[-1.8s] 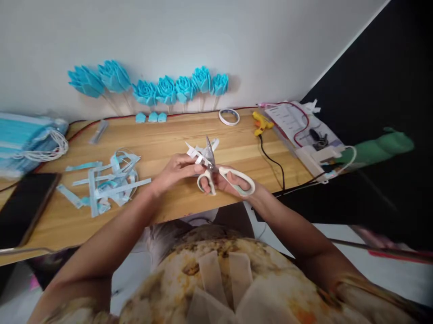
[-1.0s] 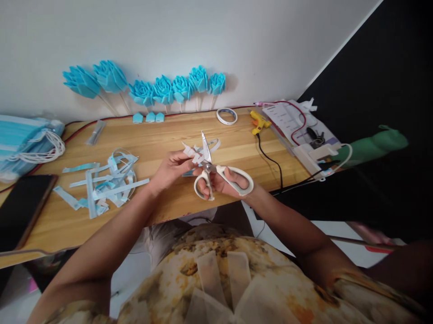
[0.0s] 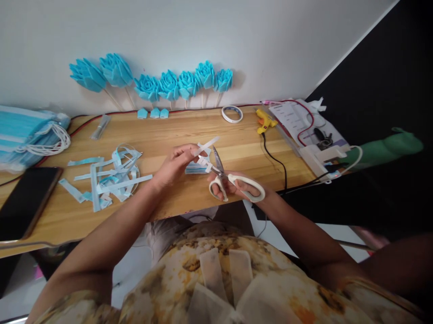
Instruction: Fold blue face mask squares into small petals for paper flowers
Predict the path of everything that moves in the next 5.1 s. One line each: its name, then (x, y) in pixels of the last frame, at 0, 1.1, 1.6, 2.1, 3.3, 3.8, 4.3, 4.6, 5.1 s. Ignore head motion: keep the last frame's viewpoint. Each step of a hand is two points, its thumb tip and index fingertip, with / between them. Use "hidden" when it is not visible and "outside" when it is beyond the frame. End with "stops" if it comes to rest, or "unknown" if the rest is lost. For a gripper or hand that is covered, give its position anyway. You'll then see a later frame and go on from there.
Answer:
white-handled scissors: (225, 178) (218, 167) (218, 166) (224, 165) (217, 187) (293, 176) (245, 165) (232, 165) (232, 165)
thin, nearly empty tape roll: (202, 151) (212, 149) hidden hidden (200, 143) (241, 137) stops
blue and white face mask square: (196, 167) (196, 167) (196, 167) (196, 167) (196, 167) (196, 167) (196, 167) (201, 156) (191, 138)
left hand: (199, 150)/(202, 158) (204, 158)/(202, 169) unknown
right hand: (237, 181)/(212, 184) (227, 170)/(200, 173) (228, 168)/(202, 175) (231, 166)/(207, 173) (216, 202)/(200, 181) (297, 183)/(271, 174) (248, 158)/(247, 169) (241, 145)/(236, 147) (200, 130)/(190, 135)

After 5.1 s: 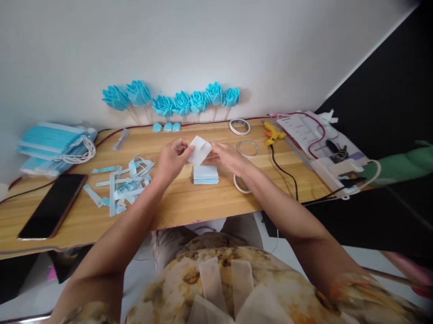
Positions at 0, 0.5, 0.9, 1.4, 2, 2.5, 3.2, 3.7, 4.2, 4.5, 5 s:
blue and white face mask square: (199, 150) (197, 150) (193, 151) (187, 146) (190, 149) (192, 149) (195, 149) (197, 142) (191, 143) (194, 146) (195, 144)
left hand: (197, 147)/(190, 150) (198, 148)/(195, 146) (196, 149)/(193, 151) (188, 144)/(185, 145) (195, 148)/(192, 144) (198, 149)/(195, 145) (198, 155)/(193, 138) (197, 146)/(193, 138) (193, 144)/(193, 151) (196, 148)/(195, 156) (198, 151)/(195, 159)
right hand: (208, 143)/(198, 147) (202, 147)/(205, 151) (213, 141)/(208, 132) (205, 155)/(194, 154) (203, 151)/(204, 153) (204, 151)/(206, 150) (203, 153)/(201, 135) (202, 154)/(198, 137) (211, 150)/(202, 132) (204, 156)/(195, 156) (202, 153)/(202, 155)

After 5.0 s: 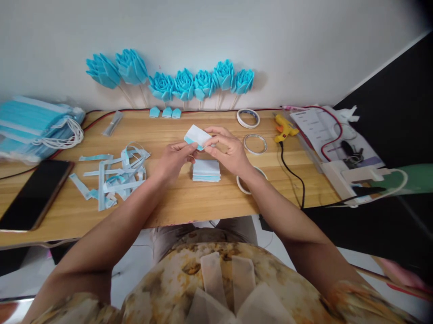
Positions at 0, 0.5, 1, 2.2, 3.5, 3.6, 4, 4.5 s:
blue and white face mask square: (197, 138) (198, 139) (203, 138) (206, 151) (196, 133) stops
left hand: (201, 144)/(196, 154) (203, 147)/(202, 156) (203, 146)/(201, 155) (204, 149)/(199, 160) (195, 138)/(193, 139) (195, 138)/(192, 139) (199, 137)/(199, 144) (198, 138)/(199, 147)
right hand: (205, 148)/(204, 149) (207, 145)/(208, 143) (208, 144)/(205, 140) (206, 144)/(206, 142) (199, 151)/(208, 137) (197, 152)/(206, 136) (206, 145)/(205, 145) (204, 149)/(204, 149)

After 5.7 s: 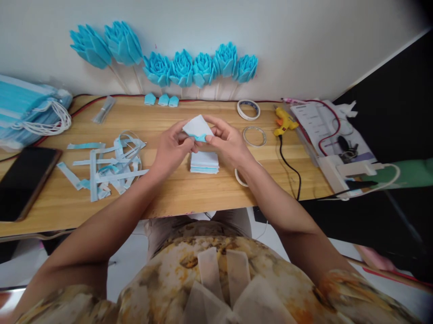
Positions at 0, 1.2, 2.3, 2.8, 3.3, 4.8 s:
blue and white face mask square: (198, 129) (205, 139) (201, 143) (198, 143) (198, 143) (202, 125)
left hand: (197, 139)/(198, 125) (204, 137)/(200, 146) (202, 133)/(199, 143) (195, 131)/(195, 139) stops
right hand: (203, 136)/(201, 119) (204, 133)/(203, 130) (208, 139)/(199, 138) (209, 130)/(200, 132) (200, 141)/(202, 146) (203, 140)/(206, 134)

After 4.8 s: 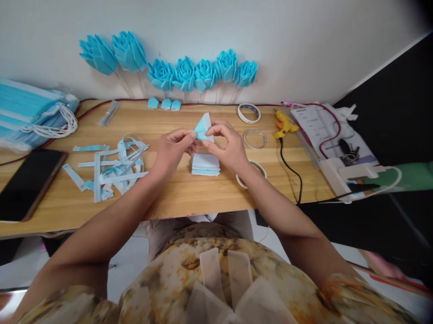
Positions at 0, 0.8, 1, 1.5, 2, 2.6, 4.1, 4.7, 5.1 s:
blue and white face mask square: (204, 129) (203, 130) (202, 128) (203, 131) (200, 134) (206, 144) (207, 147) (199, 132) (196, 128)
left hand: (199, 133)/(199, 140) (196, 136)/(197, 143) (197, 135)/(198, 143) (196, 142)/(198, 145) (201, 135)/(200, 147) (203, 141)/(198, 153) (207, 144)/(202, 151) (198, 131)/(197, 139) (197, 129)/(197, 136)
right hand: (204, 142)/(207, 137) (202, 143)/(205, 129) (203, 141)/(206, 139) (207, 140)/(206, 141) (207, 140)/(209, 142) (211, 131)/(208, 125) (207, 134)/(207, 131) (212, 141)/(203, 126) (200, 142)/(195, 144)

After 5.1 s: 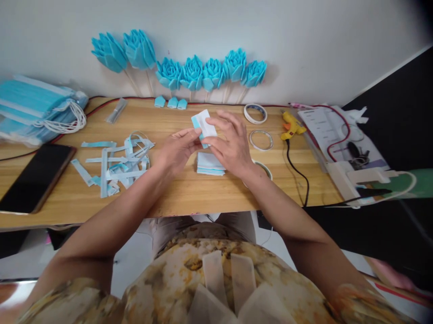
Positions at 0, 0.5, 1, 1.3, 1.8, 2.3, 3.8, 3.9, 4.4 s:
blue and white face mask square: (204, 127) (203, 126) (206, 128) (207, 128) (210, 134) (212, 137) (209, 144) stops
left hand: (205, 127)/(204, 134) (205, 131)/(199, 142) (206, 135)/(201, 145) (209, 135)/(204, 145) stops
right hand: (206, 141)/(202, 142) (212, 138)/(211, 138) (213, 135)/(215, 135) (214, 135)/(215, 129) (209, 141)/(207, 126) (210, 138)/(210, 127) (213, 133)/(214, 143) (212, 135)/(213, 143) (210, 140)/(212, 145)

